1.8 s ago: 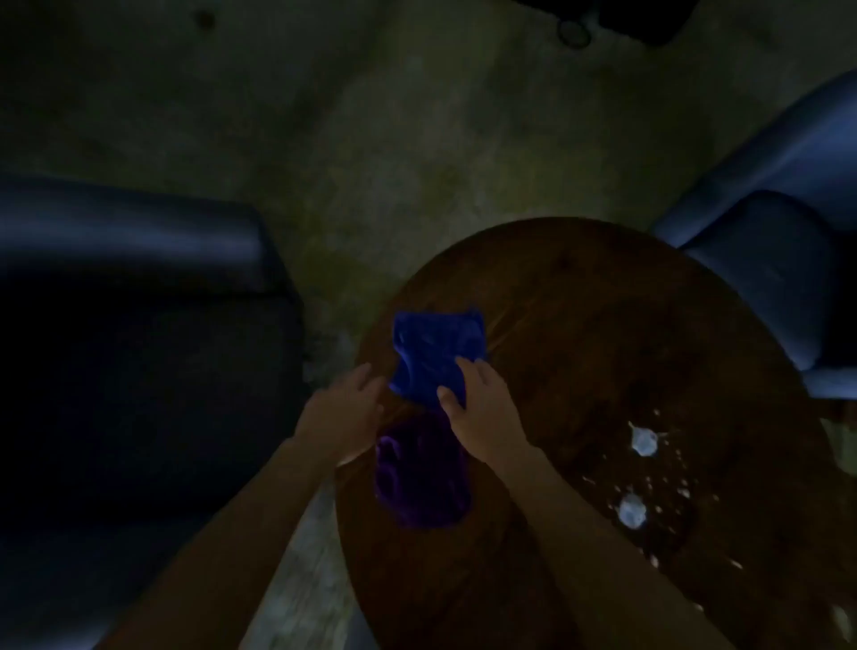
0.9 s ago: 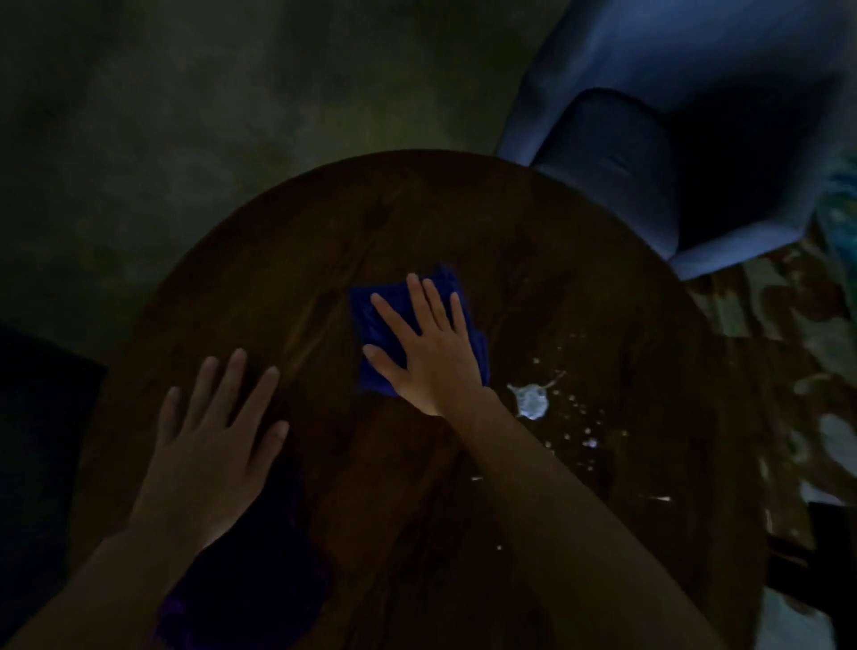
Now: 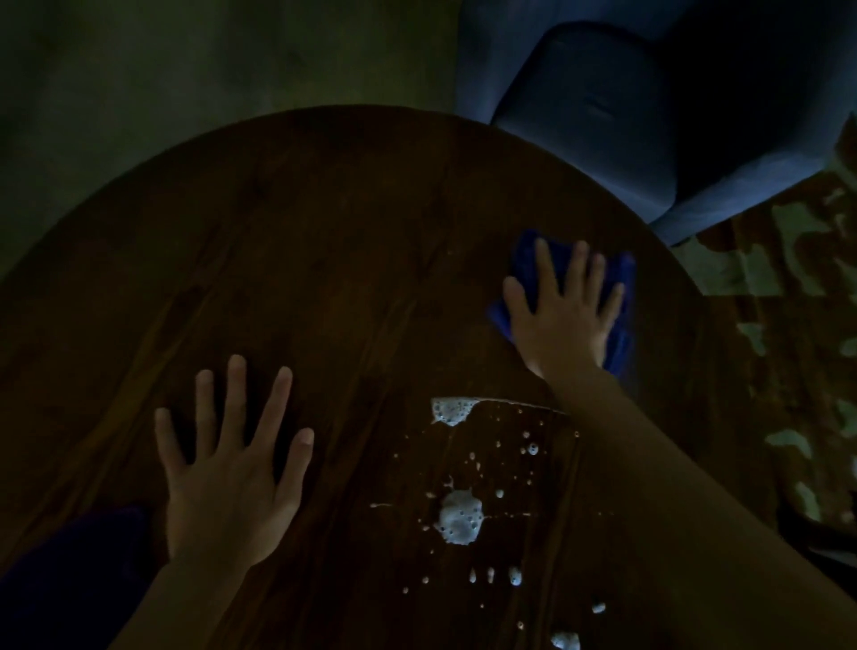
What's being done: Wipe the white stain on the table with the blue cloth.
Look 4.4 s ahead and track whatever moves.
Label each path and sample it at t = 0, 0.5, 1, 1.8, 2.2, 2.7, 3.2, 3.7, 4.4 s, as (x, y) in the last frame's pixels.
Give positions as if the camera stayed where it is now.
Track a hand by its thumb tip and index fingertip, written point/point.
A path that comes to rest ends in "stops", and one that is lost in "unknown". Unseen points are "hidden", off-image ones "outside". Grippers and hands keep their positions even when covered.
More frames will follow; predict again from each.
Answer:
blue cloth: (565, 306) (424, 350) (429, 450) (453, 350) (427, 582) (566, 406) (596, 311) (510, 483) (542, 420)
left hand: (305, 432)/(273, 370) (304, 426)/(252, 369) (304, 428)/(255, 372) (298, 424)/(255, 367) (297, 427)/(255, 371) (378, 533)/(338, 462) (383, 527)/(344, 460) stops
right hand: (513, 279)/(549, 241) (394, 385)/(358, 336) (385, 513)/(355, 450) (418, 388)/(390, 334) outside/(361, 611) (513, 424)/(514, 362) (557, 324)/(556, 271) (490, 527)/(456, 464) (495, 436)/(498, 372)

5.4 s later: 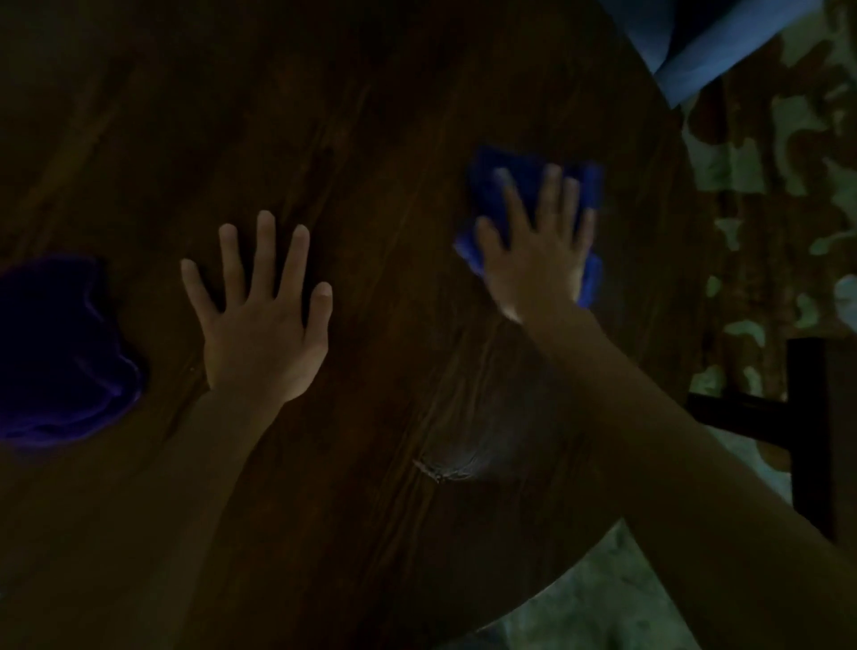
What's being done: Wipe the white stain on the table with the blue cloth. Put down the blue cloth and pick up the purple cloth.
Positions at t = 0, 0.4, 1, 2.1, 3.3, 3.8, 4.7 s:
blue cloth: (533, 228) (604, 248) (575, 262) (442, 394) (310, 244) (249, 88) (25, 168)
purple cloth: (62, 352) (62, 352) (62, 352) (62, 352) (62, 352) (62, 352) (191, 375)
left hand: (324, 282)/(294, 227) (325, 278)/(298, 227) (335, 281)/(309, 228) (316, 279)/(294, 229) (89, 177)/(93, 129) outside outside
right hand: (482, 219)/(505, 169) (562, 254)/(570, 195) (526, 256)/(553, 211) (429, 458)/(399, 394) (275, 287)/(229, 229) (149, 66)/(182, 12) (182, 438)/(124, 407)

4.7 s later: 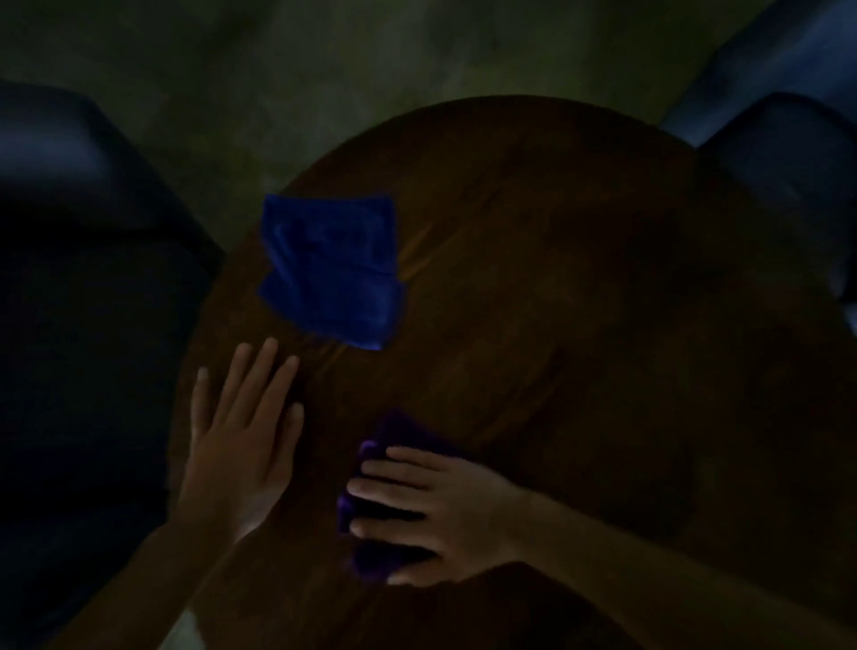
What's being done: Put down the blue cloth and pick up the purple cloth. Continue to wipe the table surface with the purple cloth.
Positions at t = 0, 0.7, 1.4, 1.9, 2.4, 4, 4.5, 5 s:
purple cloth: (404, 496) (544, 537) (604, 605) outside (699, 621) (817, 417) (682, 617) outside
left hand: (295, 407)/(291, 358) (474, 430)/(465, 376) (482, 434)/(472, 382) (569, 510)/(559, 452) (586, 521)/(572, 460) (583, 518)/(573, 455) (579, 520)/(566, 460) (548, 449)/(527, 390)
right hand: (394, 564)/(354, 511) (562, 576)/(516, 546) outside/(580, 597) outside outside/(668, 599) (786, 432)/(783, 384) outside/(663, 604) outside/(583, 606)

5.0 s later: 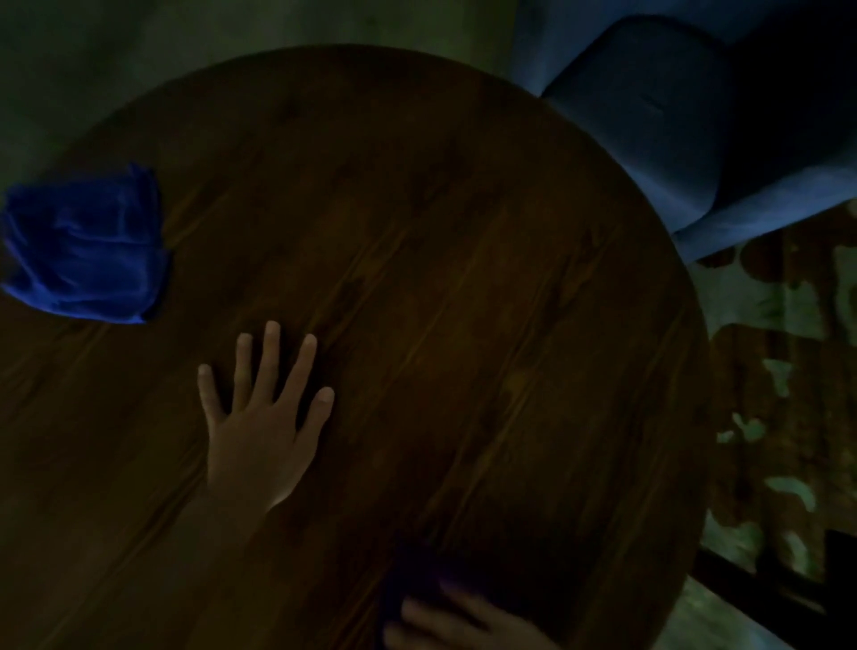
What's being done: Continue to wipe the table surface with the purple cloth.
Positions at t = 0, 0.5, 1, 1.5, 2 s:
purple cloth: (439, 603) (514, 243) (372, 270) (332, 440) (236, 364)
left hand: (323, 390)/(304, 336) (314, 382)/(299, 331) (217, 435)/(208, 380) (199, 426)/(192, 377) (17, 519)/(23, 458)
right hand: (435, 606)/(412, 546) (452, 243)/(477, 210) (352, 304)/(353, 256) (337, 483)/(302, 440) (160, 379)/(217, 336)

